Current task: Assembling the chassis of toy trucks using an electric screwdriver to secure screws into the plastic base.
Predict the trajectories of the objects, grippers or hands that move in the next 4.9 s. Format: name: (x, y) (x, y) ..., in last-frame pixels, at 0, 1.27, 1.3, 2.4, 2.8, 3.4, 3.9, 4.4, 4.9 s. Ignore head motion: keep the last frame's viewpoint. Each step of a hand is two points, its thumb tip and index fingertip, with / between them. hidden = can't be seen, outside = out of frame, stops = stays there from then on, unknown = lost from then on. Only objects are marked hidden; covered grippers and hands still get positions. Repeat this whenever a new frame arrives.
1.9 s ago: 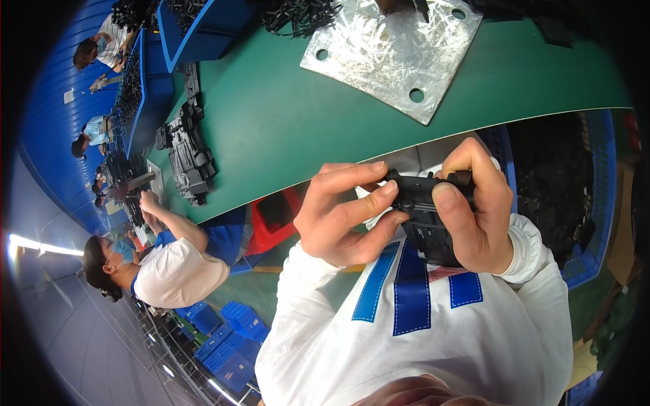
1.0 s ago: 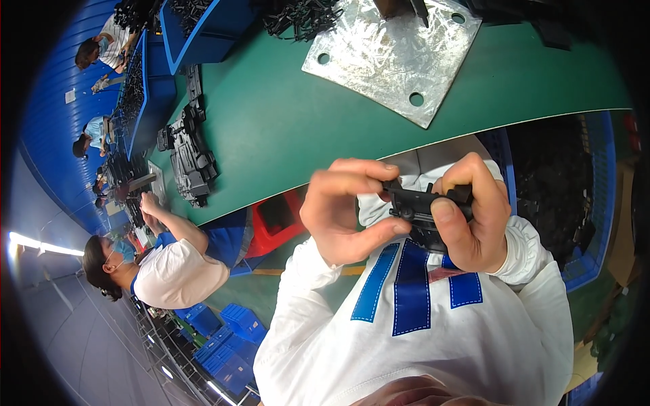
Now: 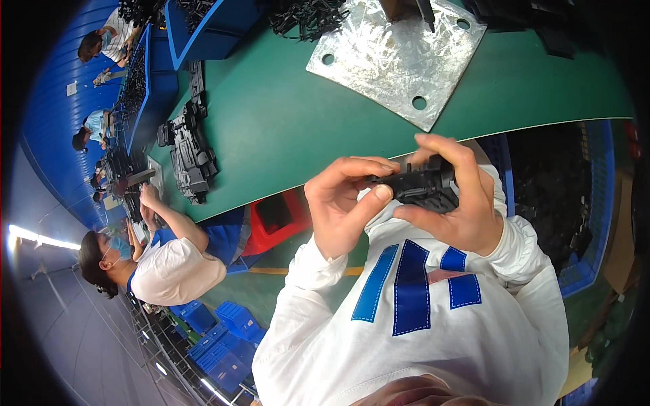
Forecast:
black plastic toy truck chassis: (422, 188) (480, 139) (480, 134) (479, 127) stops
left hand: (386, 190)/(383, 170) (420, 102)/(399, 58) (420, 94)/(397, 52) (408, 81)/(397, 65) (406, 81)/(396, 64) (407, 77)/(398, 63) stops
right hand: (398, 211)/(423, 138) (472, 79)/(431, 83) (470, 75)/(429, 79) (473, 65)/(422, 65) (471, 66)/(422, 64) (473, 62)/(421, 61) stops

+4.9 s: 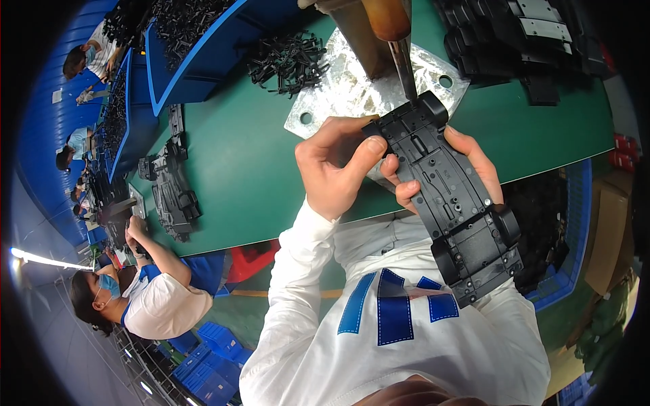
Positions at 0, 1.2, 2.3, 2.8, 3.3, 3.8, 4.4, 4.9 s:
black plastic toy truck chassis: (446, 193) (446, 192) (457, 190) (460, 186) stops
right hand: (447, 127)/(392, 130) (448, 126)/(394, 128) (454, 128)/(409, 129) (466, 121)/(421, 125) (472, 121)/(426, 124) (473, 118)/(420, 123) (472, 117)/(425, 119) (476, 118)/(420, 121)

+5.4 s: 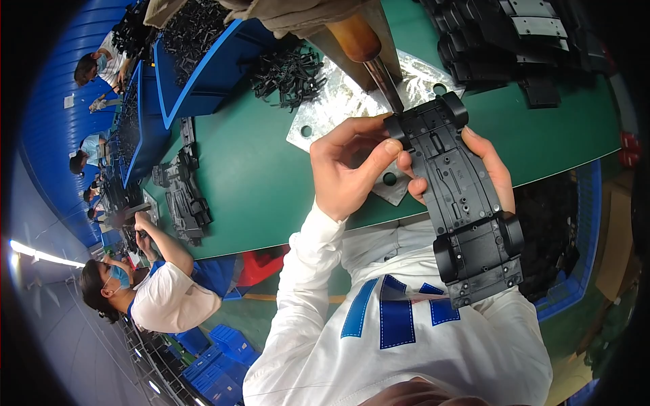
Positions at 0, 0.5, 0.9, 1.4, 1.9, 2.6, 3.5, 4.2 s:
black plastic toy truck chassis: (455, 196) (456, 196) (456, 196) (455, 196) (454, 195) (453, 194) (458, 196) (421, 185)
left hand: (395, 145)/(385, 126) (395, 145)/(385, 126) (395, 145)/(385, 126) (395, 143)/(387, 126) (393, 144)/(386, 125) (385, 142)/(383, 126) (387, 142)/(386, 123) (365, 146)/(358, 123)
right hand: (467, 124)/(412, 134) (467, 125)/(410, 133) (466, 125)/(411, 133) (468, 126)/(411, 133) (466, 125)/(409, 132) (465, 126)/(410, 134) (467, 126)/(413, 133) (434, 131)/(381, 129)

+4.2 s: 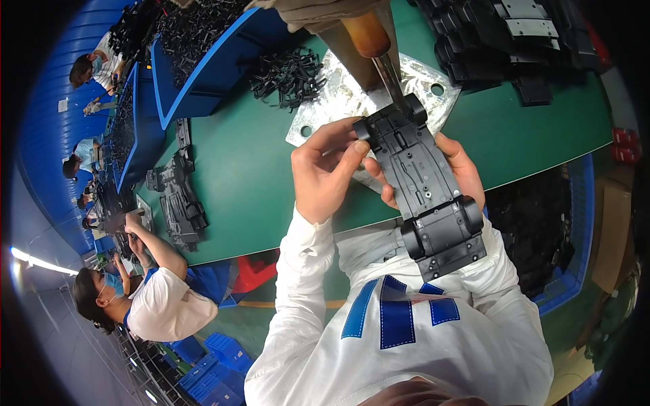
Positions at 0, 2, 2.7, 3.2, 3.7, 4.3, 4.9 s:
left hand: (365, 145)/(357, 123) (350, 132)/(350, 116) (350, 134)/(349, 117) (347, 131)/(349, 114) (350, 134)/(350, 117) (349, 134)/(347, 116) (345, 130)/(346, 115)

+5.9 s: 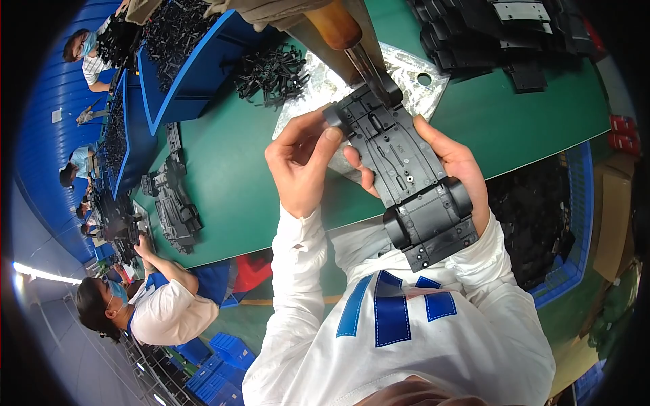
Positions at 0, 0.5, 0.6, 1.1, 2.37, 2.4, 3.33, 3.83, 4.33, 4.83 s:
black plastic toy truck chassis: (401, 166) (403, 168) (403, 168) (418, 165) (431, 154) stops
left hand: (332, 127)/(333, 111) (335, 134)/(332, 115) (338, 135)/(334, 114) (366, 134)/(350, 103) (373, 120)/(360, 94) (373, 119)/(360, 93) unknown
right hand: (419, 118)/(364, 125) (419, 119)/(364, 125) (420, 119)/(366, 125) (438, 118)/(382, 125) unknown

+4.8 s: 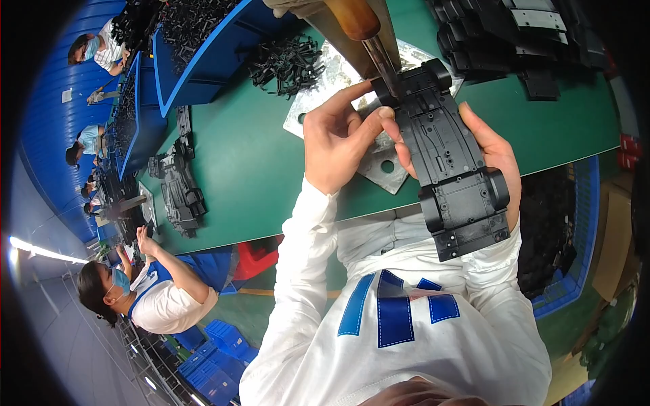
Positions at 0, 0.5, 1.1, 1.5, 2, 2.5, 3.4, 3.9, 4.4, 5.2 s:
black plastic toy truck chassis: (443, 152) (443, 152) (446, 154) (447, 156) (452, 152) (462, 173) (145, 206) (144, 201) (163, 197) (163, 197)
left hand: (384, 113)/(370, 87) (385, 112)/(371, 87) (386, 112)/(370, 85) (387, 114)/(371, 87) (391, 111)/(376, 85) (386, 161)/(371, 127) (177, 187)/(154, 175) (153, 186)/(143, 183) (163, 198)/(160, 195) (277, 80)/(268, 67)
right hand: (463, 106)/(403, 110) (463, 106)/(403, 110) (464, 107)/(407, 105) (464, 109)/(407, 107) (469, 104)/(411, 104) (474, 149)/(429, 142) outside unknown

